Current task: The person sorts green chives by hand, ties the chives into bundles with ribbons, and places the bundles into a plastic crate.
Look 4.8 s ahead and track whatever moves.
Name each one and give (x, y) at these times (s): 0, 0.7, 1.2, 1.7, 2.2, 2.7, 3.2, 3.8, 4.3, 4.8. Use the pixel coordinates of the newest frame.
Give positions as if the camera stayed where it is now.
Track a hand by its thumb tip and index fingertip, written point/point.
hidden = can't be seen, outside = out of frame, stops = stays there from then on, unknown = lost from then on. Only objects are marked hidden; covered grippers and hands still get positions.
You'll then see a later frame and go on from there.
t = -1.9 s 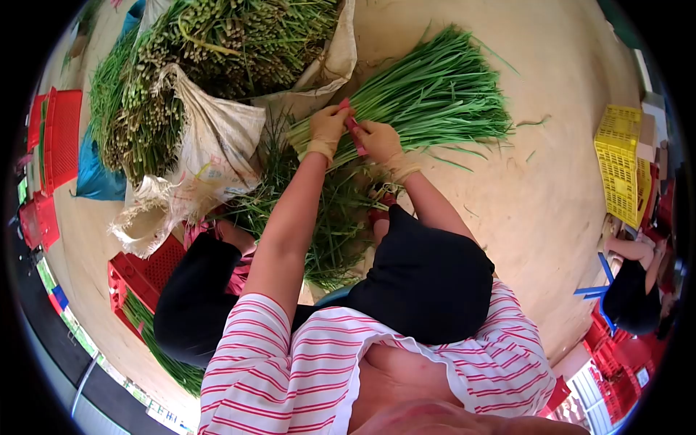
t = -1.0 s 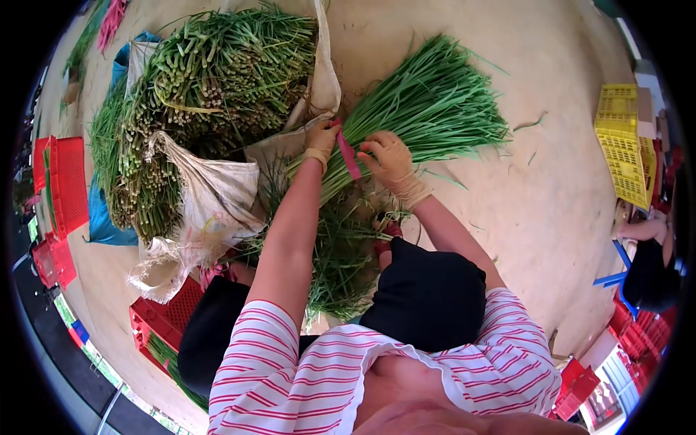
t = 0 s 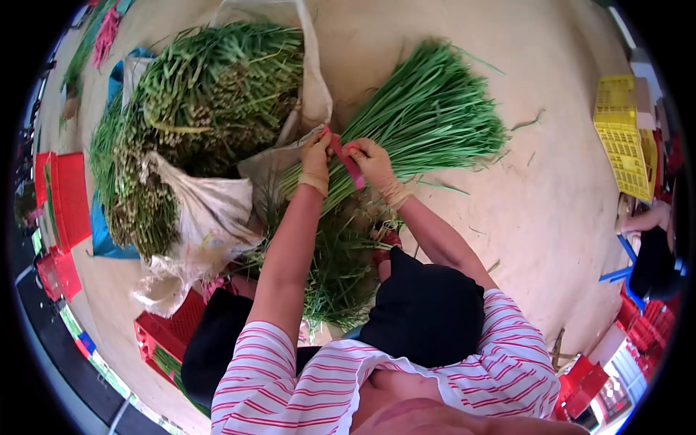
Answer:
bundle of green chives: (400, 124) (400, 124) (390, 118) (407, 134) (397, 131) (412, 145) (415, 148) (417, 148) (409, 147) (405, 144)
pink ribbon: (346, 159) (322, 143) (352, 162) (380, 184) (338, 185) (393, 190) stops
left hand: (330, 133)/(337, 137) (311, 138)/(310, 132) (339, 156)/(338, 155) (362, 175)/(359, 174) (375, 174)/(372, 175) (380, 180)/(379, 191) (387, 188)/(379, 186) (390, 193)/(382, 187) (390, 193)/(380, 188) (385, 189)/(379, 187)
right hand: (348, 155)/(346, 154) (331, 164)/(331, 158) (360, 164)/(358, 164) (340, 211)/(329, 197) (344, 185)/(340, 174) (401, 187)/(403, 187) (394, 198)/(399, 194) (394, 191)/(400, 188) stops

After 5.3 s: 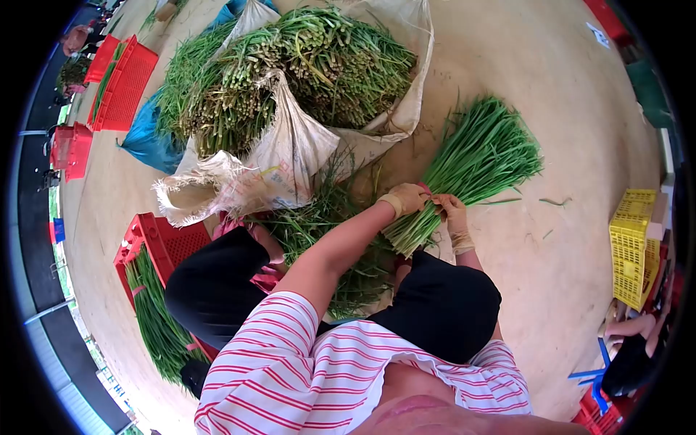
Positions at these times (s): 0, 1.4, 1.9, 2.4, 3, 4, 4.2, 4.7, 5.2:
bundle of green chives: (462, 174) (461, 174) (460, 174) (464, 174) (463, 174) (116, 233) (114, 271) (119, 291) (102, 321)
pink ribbon: (431, 197) (430, 193) (431, 193) (431, 197) (439, 210) (183, 195) (169, 228) (176, 255) (172, 294)
left hand: (426, 197)/(425, 200) (429, 195)/(430, 188) (431, 192)/(435, 188) (427, 187)/(427, 185) (446, 202)/(436, 165) (112, 247)/(112, 217) (124, 250)/(121, 228) (127, 258)/(123, 242) unknown
right hand: (439, 197)/(435, 196) (433, 198)/(433, 194) (436, 194)/(441, 194) (435, 204)/(439, 206) (474, 186)/(453, 177) (206, 269)/(194, 190) (209, 314)/(176, 268) (127, 323)/(108, 311) (78, 321)/(64, 309)

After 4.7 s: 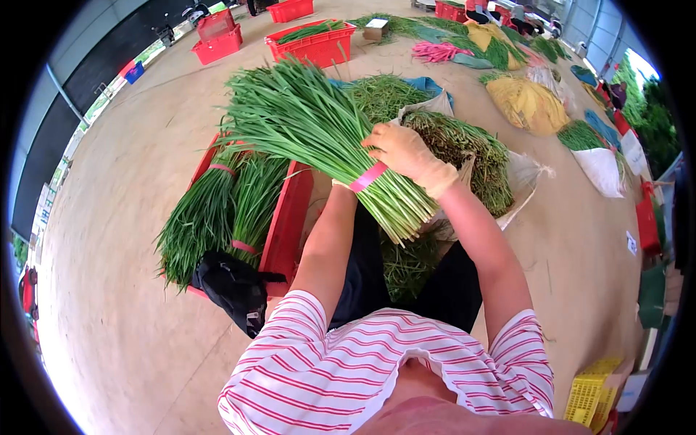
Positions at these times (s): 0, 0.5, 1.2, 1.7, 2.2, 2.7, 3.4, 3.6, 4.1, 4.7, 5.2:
bundle of green chives: (324, 141) (352, 132) (382, 130) (391, 120) (191, 155) (216, 207) stops
pink ribbon: (369, 176) (395, 184) (417, 196) (424, 189) (313, 173) (239, 167) stops
bunch of pink ribbons: (332, 226) (332, 226) (332, 226) (332, 226) (332, 226) (332, 226) (332, 226) (332, 226) (328, 244) (337, 249) (329, 246)
right hand: (373, 156)/(367, 136) (374, 106)/(370, 88) (354, 37)/(358, 34) (383, 159)/(396, 119) (221, 144)/(205, 110) (257, 177)/(251, 170) (391, 200)/(390, 190) (395, 217)/(393, 205) (470, 233)/(469, 225) (408, 217)/(405, 212) (338, 193)/(328, 185)

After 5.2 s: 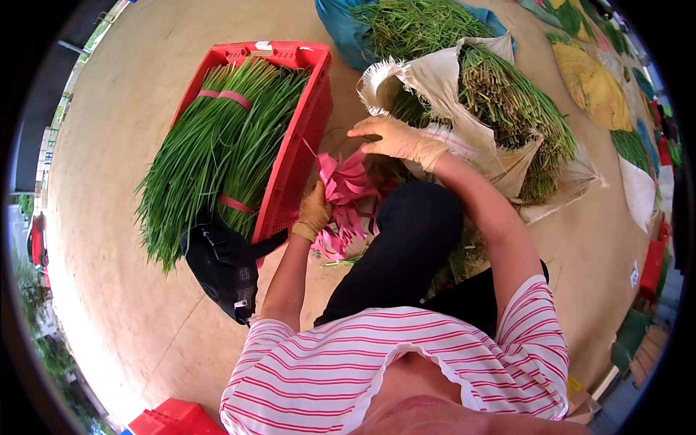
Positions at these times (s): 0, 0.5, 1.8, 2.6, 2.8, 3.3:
bunch of pink ribbons: (343, 196) (353, 200) (323, 214) (323, 214) (323, 214) hidden
pink ribbon: hidden (338, 142) (538, 234) (532, 299) (531, 301) (546, 297)
left hand: (326, 200)/(323, 175) (341, 199)/(337, 183) (258, 124)/(254, 132) (188, 175)/(186, 182) (180, 169)/(181, 175) (356, 59)/(355, 58)
right hand: (366, 152)/(353, 136) (352, 166)/(346, 160) (560, 250)/(556, 249) (534, 300)/(531, 299) (533, 300)/(530, 299) (543, 312)/(542, 306)

